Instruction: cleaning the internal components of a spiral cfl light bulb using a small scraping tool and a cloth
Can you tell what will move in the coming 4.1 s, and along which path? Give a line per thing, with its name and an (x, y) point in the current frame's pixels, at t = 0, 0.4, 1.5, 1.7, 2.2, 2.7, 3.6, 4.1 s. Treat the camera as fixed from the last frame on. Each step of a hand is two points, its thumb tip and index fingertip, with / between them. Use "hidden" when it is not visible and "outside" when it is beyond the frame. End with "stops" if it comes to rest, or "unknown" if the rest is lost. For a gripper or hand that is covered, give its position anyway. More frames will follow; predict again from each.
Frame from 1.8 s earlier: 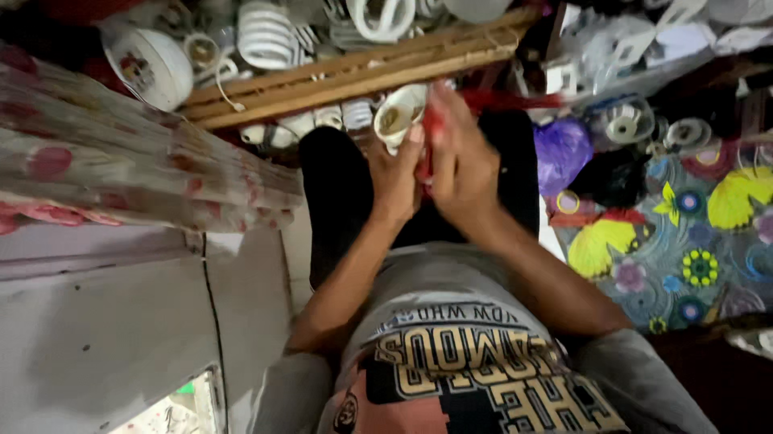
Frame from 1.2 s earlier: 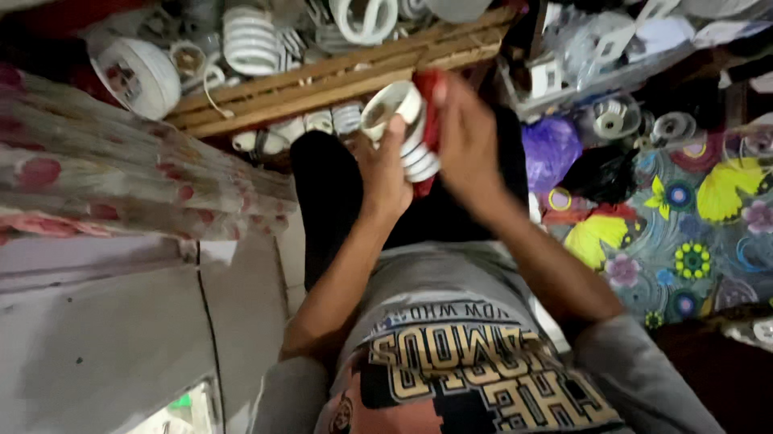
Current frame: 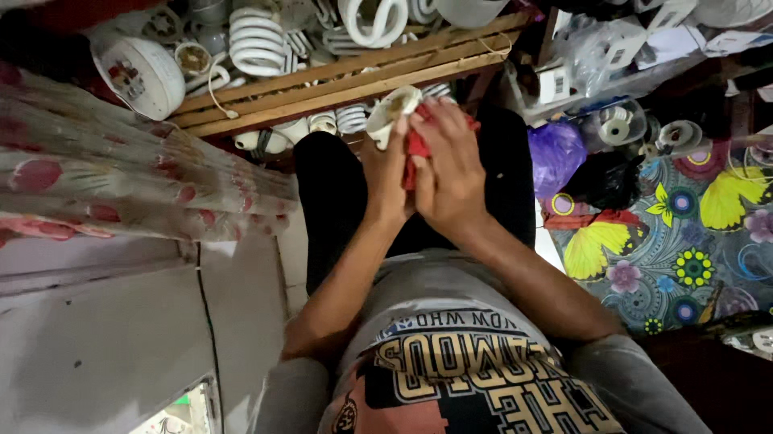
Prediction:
white spiral CFL bulb: (401, 123) (393, 107) (399, 91) (413, 119) (412, 114) (411, 122) (392, 108) (399, 119)
red cloth: (418, 142) (411, 115) (421, 115) (440, 103) (437, 108) (435, 115) (406, 131) (426, 122)
left hand: (422, 108)/(404, 102) (395, 94)/(372, 90) (417, 77)/(395, 67) (419, 93)/(405, 87) (404, 101)/(398, 85) (402, 112)/(402, 93) (398, 79)/(392, 86) (414, 95)/(391, 89)
right hand: (417, 151)/(414, 115) (410, 131)/(405, 96) (433, 106)/(433, 73) (449, 82)/(433, 66) (448, 75)/(435, 81) (447, 91)/(432, 78) (406, 142)/(398, 112) (427, 114)/(425, 92)

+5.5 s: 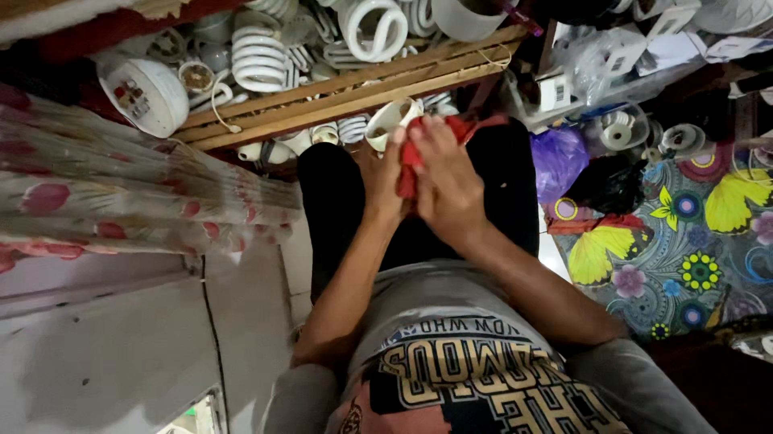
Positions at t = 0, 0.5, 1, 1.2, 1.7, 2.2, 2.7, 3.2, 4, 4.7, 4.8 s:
white spiral CFL bulb: (396, 125) (413, 140) (404, 143) (403, 141) (409, 131) (406, 134) (414, 134) (416, 138) (404, 142) (408, 144) (401, 146)
red cloth: (412, 151) (431, 126) (426, 147) (429, 145) (437, 127) (428, 144) (438, 114) (438, 112) (431, 129) (433, 136) (424, 144)
left hand: (410, 122)/(395, 114) (420, 123)/(410, 110) (393, 97)/(389, 105) (402, 101)/(394, 103) (386, 114)/(403, 100) (403, 103)/(400, 109) (396, 96)/(390, 103) (404, 121)/(400, 110) (395, 119)/(376, 116) (403, 131)/(399, 112) (399, 120)/(397, 110)
right hand: (417, 163)/(411, 132) (442, 100)/(425, 96) (437, 137)/(428, 106) (442, 132)/(432, 106) (450, 98)/(435, 106) (427, 143)/(434, 113) (445, 103)/(431, 86) (450, 102)/(435, 91) (440, 118)/(429, 100) (445, 103)/(422, 93) (433, 130)/(422, 106)

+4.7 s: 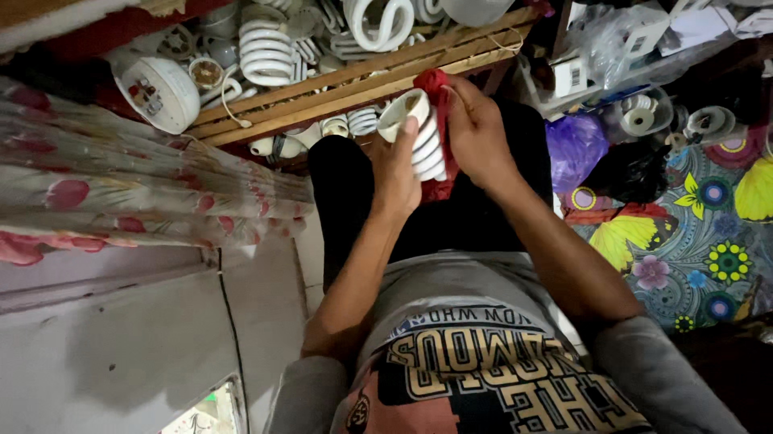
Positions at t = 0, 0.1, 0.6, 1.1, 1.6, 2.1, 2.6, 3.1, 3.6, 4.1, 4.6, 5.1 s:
white spiral CFL bulb: (415, 135) (408, 137) (406, 115) (401, 124) (416, 148) (410, 156) (399, 146) (418, 154) (418, 158) (397, 117) (394, 105) (392, 103)
red cloth: (440, 127) (430, 135) (432, 138) (420, 133) (442, 140) (451, 174) (453, 187) (460, 162) (462, 168) (446, 174) (432, 183) (429, 178)
left hand: (410, 122)/(407, 104) (406, 111)/(405, 101) (407, 98)/(407, 99) (405, 104)/(401, 102) (399, 113)/(400, 104) (393, 115)/(406, 101) (382, 107)/(409, 91) (383, 118)/(423, 97) (371, 126)/(424, 102) (342, 81)/(402, 78) (340, 78)/(386, 67) (335, 81)/(376, 73)
right hand: (451, 92)/(428, 83) (439, 120)/(427, 95) (420, 170)/(407, 146) (430, 141)/(420, 110) (464, 131)/(444, 104) (470, 157)/(452, 151) (490, 175)/(455, 172) (462, 128)/(470, 102) (454, 124)/(453, 122) (461, 116)/(463, 112) (440, 136)/(445, 117) (429, 132)/(439, 110)

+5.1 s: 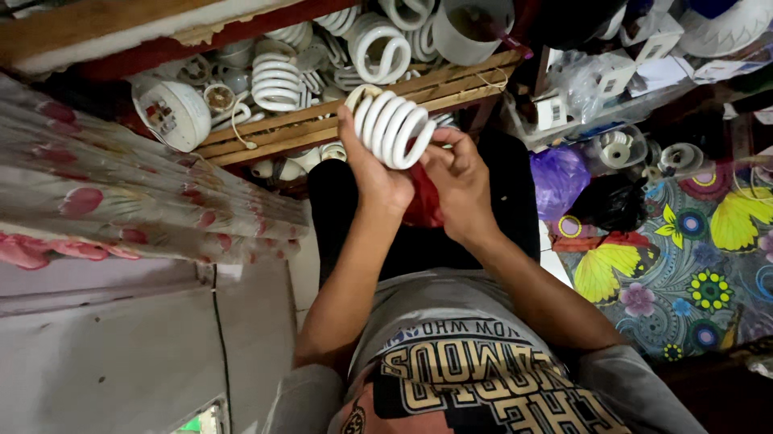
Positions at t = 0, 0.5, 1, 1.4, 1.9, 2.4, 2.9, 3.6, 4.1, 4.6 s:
white spiral CFL bulb: (390, 127) (386, 127) (383, 127) (383, 122) (381, 114) (375, 106) (377, 104) (386, 100) (388, 99) (397, 98)
left hand: (339, 106)/(375, 100) (337, 108)/(371, 101) (345, 108)/(381, 98) (339, 104)/(378, 98) (336, 86)/(370, 87) (325, 79)/(363, 81) (318, 69)/(362, 77) (331, 73)/(372, 63) (333, 70)/(381, 65) (344, 69)/(396, 67)
right hand: (424, 153)/(432, 134) (421, 149)/(428, 129) (409, 146)/(433, 100) (405, 134)/(415, 99) (416, 112)/(407, 88) (398, 124)/(409, 81) (412, 129)/(414, 131) (421, 162)/(427, 167) (426, 158)/(430, 163) (432, 153)/(439, 156)

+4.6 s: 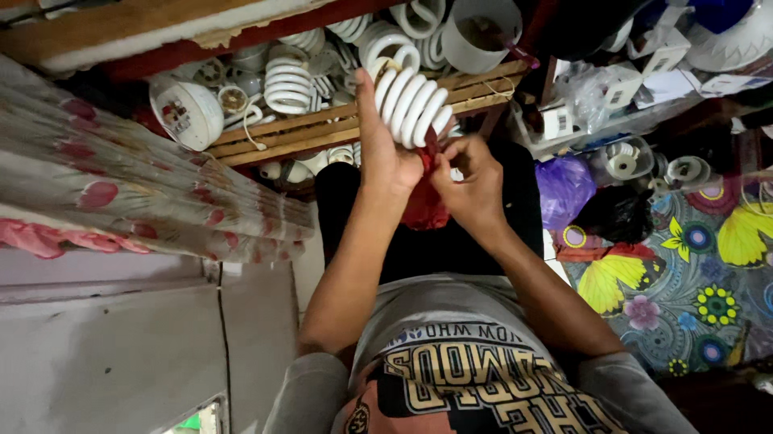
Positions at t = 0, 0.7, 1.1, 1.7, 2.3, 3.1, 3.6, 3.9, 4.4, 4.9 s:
white spiral CFL bulb: (408, 104) (403, 103) (401, 108) (412, 121) (387, 123) (410, 136) (393, 139) (400, 141) (391, 136) (396, 141)
left hand: (359, 74)/(409, 73) (369, 81)/(401, 77) (387, 87)/(402, 80) (404, 94)/(408, 99) (397, 122)/(361, 111) (436, 152)/(391, 113) (400, 134)/(379, 116) (401, 144)/(386, 121) stops
right hand: (441, 158)/(448, 161) (422, 165)/(435, 142) (429, 155)/(432, 147) (419, 157)/(433, 155) (440, 139)/(439, 138) (449, 124)/(446, 128) (436, 148)/(437, 139) (442, 128)/(438, 131) (433, 157)/(432, 149) (440, 160)/(438, 155)

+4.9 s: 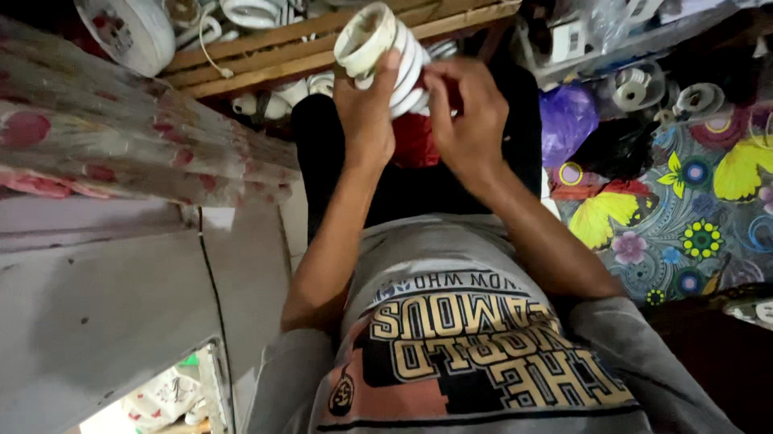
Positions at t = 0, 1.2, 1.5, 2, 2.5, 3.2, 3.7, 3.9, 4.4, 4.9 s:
white spiral CFL bulb: (382, 58) (409, 72) (396, 66) (405, 81) (419, 91) (415, 91) (424, 96) (415, 86) (424, 96) (425, 106)
red cloth: (415, 140) (447, 148) (429, 148) (434, 157) (442, 151) (442, 154) (440, 156) (437, 151) (445, 161) (446, 161)
left hand: (394, 57)/(365, 36) (424, 82)/(409, 51) (394, 52)/(379, 36) (404, 74)/(384, 44) (427, 90)/(409, 62) (410, 84)/(403, 63) (430, 102)/(420, 72) (415, 88)/(401, 63) (419, 91)/(412, 66) (434, 102)/(402, 62)
right hand: (435, 77)/(432, 71) (455, 43)/(441, 42) (445, 61)/(436, 56) (450, 49)/(442, 43) (457, 60)/(448, 55) (451, 55)/(442, 54) (457, 58)/(450, 54) stops

